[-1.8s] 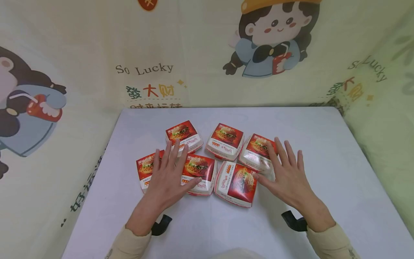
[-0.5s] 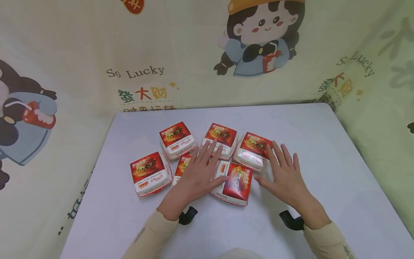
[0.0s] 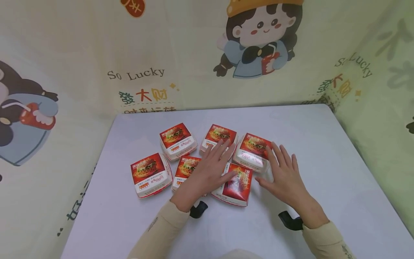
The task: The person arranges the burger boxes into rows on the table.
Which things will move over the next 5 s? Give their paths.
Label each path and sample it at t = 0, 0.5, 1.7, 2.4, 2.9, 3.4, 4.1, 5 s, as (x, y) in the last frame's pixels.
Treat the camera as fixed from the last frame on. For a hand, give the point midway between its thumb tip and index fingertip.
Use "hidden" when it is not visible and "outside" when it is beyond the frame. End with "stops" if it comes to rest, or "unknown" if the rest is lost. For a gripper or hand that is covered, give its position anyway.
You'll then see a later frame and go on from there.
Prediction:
red and white burger box: (253, 152) (253, 152) (253, 152) (257, 150) (264, 146) (267, 146) (270, 152) (282, 157)
left hand: (235, 161) (244, 159) (255, 155) (255, 154) (260, 154) (261, 151) (265, 153) (276, 159)
right hand: (263, 164) (261, 163) (259, 161) (257, 158) (265, 154) (268, 154) (274, 161) (278, 164)

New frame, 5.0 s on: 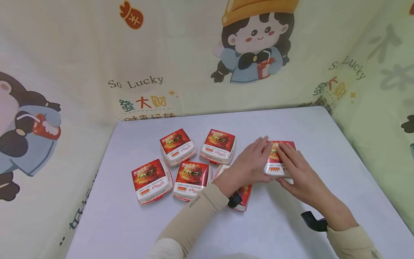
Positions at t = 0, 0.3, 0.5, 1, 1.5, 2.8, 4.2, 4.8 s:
red and white burger box: (279, 159) (282, 162) (283, 164) (283, 170) (279, 175) (279, 182) stops
left hand: (274, 161) (276, 164) (277, 167) (276, 175) (273, 181) (266, 181) (231, 182) (229, 188)
right hand: (277, 166) (278, 168) (283, 170) (283, 178) (280, 182) (277, 180) (249, 182) (237, 194)

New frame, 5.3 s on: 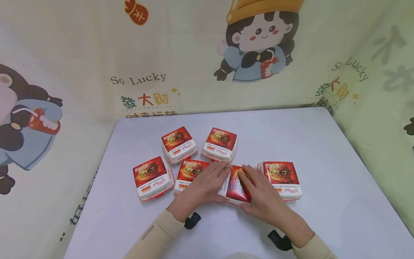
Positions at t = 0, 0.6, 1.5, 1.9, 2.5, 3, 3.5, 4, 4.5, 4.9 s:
right hand: (238, 192) (239, 189) (247, 185) (246, 187) (240, 190) (239, 188) (238, 189) (241, 187) (241, 190) (240, 191)

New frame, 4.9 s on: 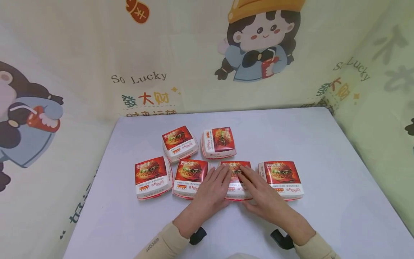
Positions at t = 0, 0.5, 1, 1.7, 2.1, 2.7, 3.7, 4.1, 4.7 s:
left hand: (232, 188) (236, 192) (236, 192) (238, 191) (235, 191) (232, 193) (196, 187) (191, 188) (193, 188)
right hand: (240, 190) (242, 193) (244, 192) (245, 192) (243, 191) (241, 193) (220, 190) (201, 194) (198, 191)

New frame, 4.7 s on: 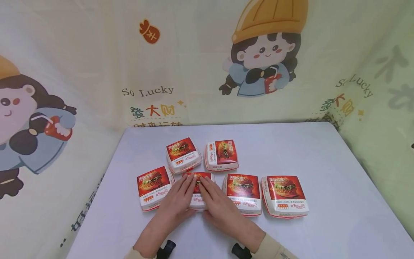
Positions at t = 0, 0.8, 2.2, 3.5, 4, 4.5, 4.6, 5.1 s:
left hand: (195, 198) (202, 204) (206, 164) (218, 157) (219, 156) (218, 154) stops
right hand: (199, 202) (205, 206) (224, 168) (217, 158) stops

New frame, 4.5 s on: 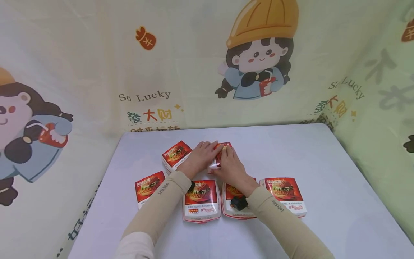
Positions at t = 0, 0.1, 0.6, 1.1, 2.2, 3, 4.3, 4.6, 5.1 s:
red and white burger box: (220, 158) (220, 157) (219, 155) (221, 153) (225, 151) (238, 150) (257, 155) (261, 156) (265, 157)
left hand: (216, 157) (216, 157) (217, 155) (219, 156) (223, 152) (234, 152) (253, 157) (257, 159) (261, 161)
right hand: (216, 160) (216, 160) (215, 158) (219, 156) (225, 158) (238, 156) (261, 161) (265, 160) (268, 161)

